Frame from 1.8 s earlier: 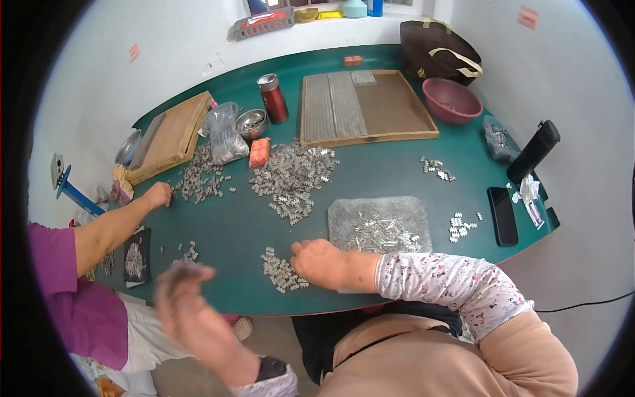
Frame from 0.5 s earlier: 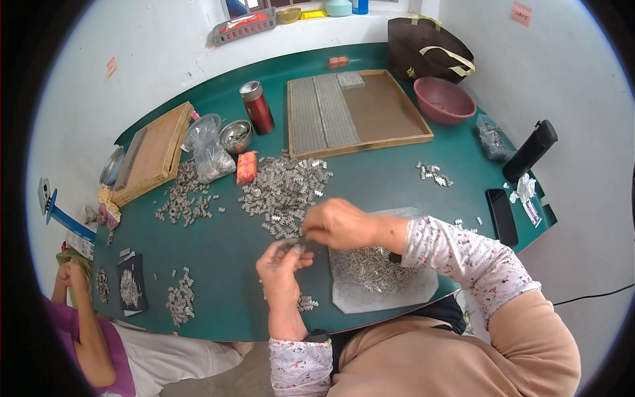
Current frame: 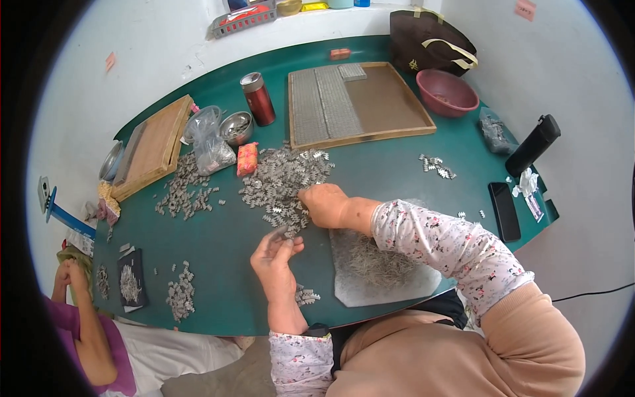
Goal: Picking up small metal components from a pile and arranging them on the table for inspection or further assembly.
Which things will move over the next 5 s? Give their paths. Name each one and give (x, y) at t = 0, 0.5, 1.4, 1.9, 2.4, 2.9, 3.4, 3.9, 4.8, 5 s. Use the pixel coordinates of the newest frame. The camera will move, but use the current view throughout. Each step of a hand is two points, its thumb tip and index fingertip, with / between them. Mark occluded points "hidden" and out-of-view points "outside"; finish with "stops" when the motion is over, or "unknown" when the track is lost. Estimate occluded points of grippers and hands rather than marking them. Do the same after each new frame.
metal watch band section: (281, 233) (281, 234) (294, 236) (272, 236) (274, 236) (312, 238) (342, 248) (364, 263) (338, 253) (340, 253)
left hand: (289, 239)/(286, 227) (290, 236)/(288, 227) (300, 237)/(302, 235) (271, 235)/(273, 234) (280, 234)/(281, 235) (318, 239)/(318, 237) (345, 248)/(345, 250) (368, 267)/(369, 267) (340, 256)/(344, 256) (343, 255)/(347, 255)
right hand: (316, 210)/(309, 204) (310, 216)/(303, 206) (313, 235)/(310, 227) (310, 221)/(310, 218) (306, 231)/(300, 225) (331, 242)/(326, 231) (365, 253)/(357, 241) (386, 261)/(383, 255) (359, 217)/(355, 208) (371, 229)/(369, 222)

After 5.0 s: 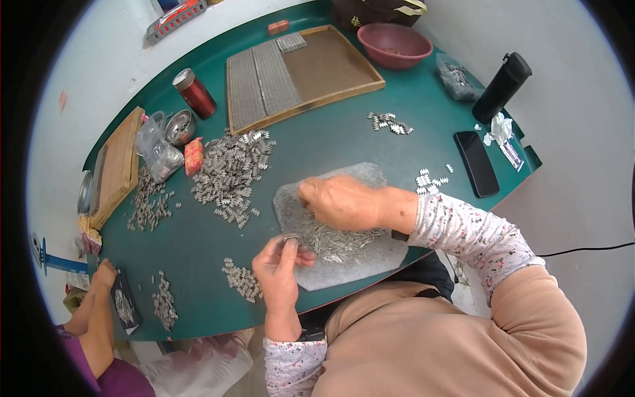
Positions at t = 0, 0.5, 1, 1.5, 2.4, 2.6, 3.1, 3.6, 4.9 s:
metal watch band section: (290, 237) (302, 234) (308, 238) (317, 245) (311, 242) (312, 240) (311, 239) (315, 244) (303, 255)
left hand: (293, 239)/(298, 237) (305, 235)/(309, 232) (311, 240)/(314, 236) (323, 249)/(326, 251) (313, 242)/(319, 243) (314, 241)/(320, 243) (310, 243)/(318, 241) (315, 246)/(322, 242) (311, 253)/(315, 252)
right hand: (319, 205)/(316, 198) (319, 230)/(310, 224) (324, 232)/(316, 225) (335, 251)/(333, 238) (352, 198)/(350, 190) (350, 197)/(351, 191) (332, 216)/(335, 208) (324, 235)/(325, 227) (315, 252)/(318, 241)

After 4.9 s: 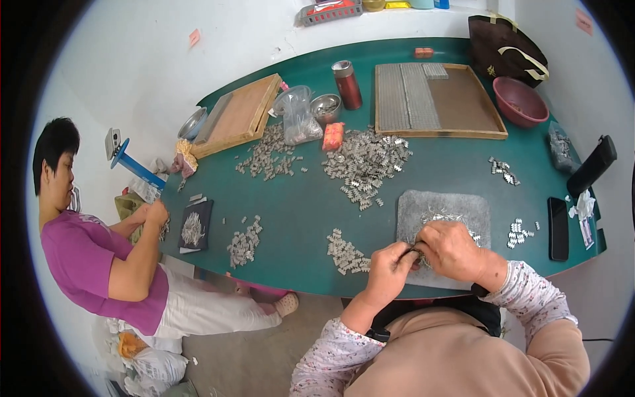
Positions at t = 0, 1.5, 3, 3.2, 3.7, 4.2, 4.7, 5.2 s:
metal watch band section: (409, 250) (414, 247) (410, 241) (412, 243) (412, 262) (392, 263) (335, 260) (347, 238)
left hand: (414, 252)/(416, 253) (409, 251)/(416, 246) (405, 243)/(408, 239) (408, 247)/(413, 244) (406, 263)/(410, 263) (382, 259)/(389, 259) (341, 258)/(342, 263) (351, 237)/(355, 238)
right hand: (421, 250)/(428, 242) (419, 263)/(420, 235) (421, 255)/(416, 228) (424, 256)/(419, 229) (418, 276)/(415, 254) (394, 273)/(388, 253) (376, 272)/(373, 263) (379, 248)/(375, 241)

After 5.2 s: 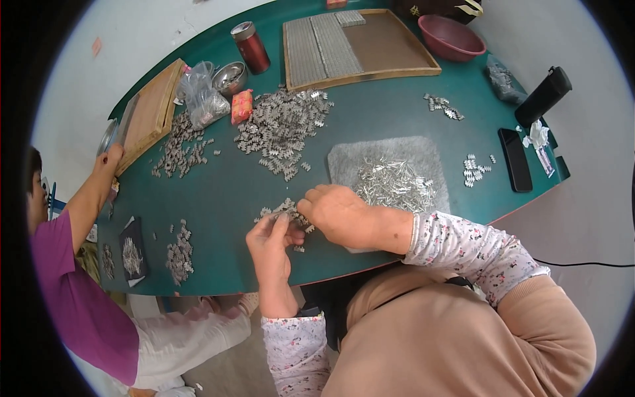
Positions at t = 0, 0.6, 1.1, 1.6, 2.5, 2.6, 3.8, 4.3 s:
metal watch band section: (279, 216) (318, 214) (341, 207) (338, 208) (265, 228) (268, 220) (279, 208) (285, 208)
left hand: (283, 215)/(288, 215) (321, 215)/(321, 212) (337, 212)/(339, 209) (339, 212)/(340, 208) (263, 225)/(268, 225) (269, 218)/(273, 219) (282, 208)/(285, 206) (290, 208)/(293, 205)
right hand: (318, 219)/(311, 212) (341, 213)/(338, 203) (360, 209)/(353, 196) (356, 208)/(356, 199) (313, 226)/(305, 216) (305, 223)/(296, 213) (302, 180)/(302, 172) (305, 207)/(304, 198)

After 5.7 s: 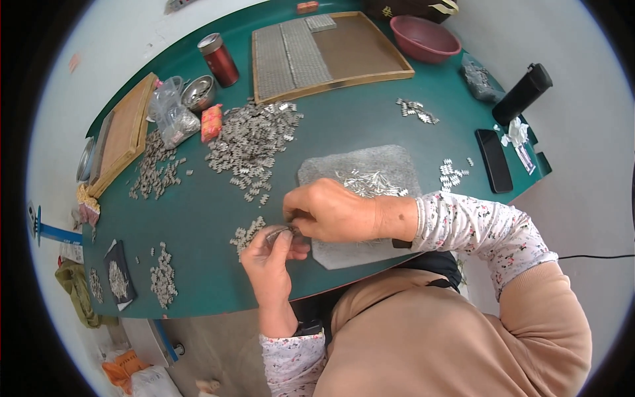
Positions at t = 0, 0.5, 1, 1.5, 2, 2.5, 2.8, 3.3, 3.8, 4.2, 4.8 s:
metal watch band section: (279, 231) (321, 227) (344, 224) (335, 221) (339, 216) (350, 215) (355, 216) (356, 220) (337, 211) (338, 216) (348, 217)
left hand: (286, 230)/(288, 227) (326, 228)/(328, 226) (348, 225)/(351, 225) (345, 223)/(348, 221) (349, 218)/(352, 217) (357, 215)/(359, 216) (358, 219)/(360, 217) (365, 224)/(369, 221) (347, 213)/(349, 213) (346, 214)/(351, 217) (355, 218)/(359, 219)
right hand: (305, 223)/(299, 219) (348, 227)/(346, 217) (366, 227)/(365, 217) (368, 172)/(366, 166) (375, 178)/(372, 170) (378, 209)/(373, 203) (376, 214)/(373, 205) (378, 238)/(379, 217) (404, 195)/(401, 188) (405, 191)/(405, 184) (391, 191)/(390, 184)

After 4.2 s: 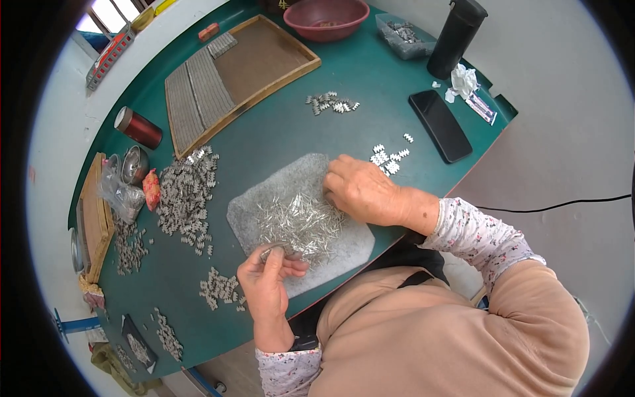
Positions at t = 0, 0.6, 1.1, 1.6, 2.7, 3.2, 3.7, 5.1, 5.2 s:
metal watch band section: (272, 250) (281, 248) (285, 248) (285, 252) (284, 248) (285, 241) (283, 250) (272, 189) (270, 190)
small metal band link: hidden hidden hidden (329, 181) (329, 181) (321, 178) (321, 179) (289, 180) (286, 184)
left hand: (278, 247)/(286, 246) (288, 247)/(295, 245) (291, 248)/(297, 243) (294, 247)/(300, 243) (290, 246)/(297, 243) (263, 238)/(284, 241) (265, 239)/(281, 237) (284, 189)/(287, 185) (283, 191)/(284, 188)
right hand: (339, 198)/(336, 191) (324, 203)/(320, 196) (304, 227)/(299, 219) (297, 240)/(295, 236) (303, 259)/(289, 238) (331, 190)/(327, 182) (336, 186)/(331, 180) (299, 186)/(294, 175) (298, 189)/(290, 177)

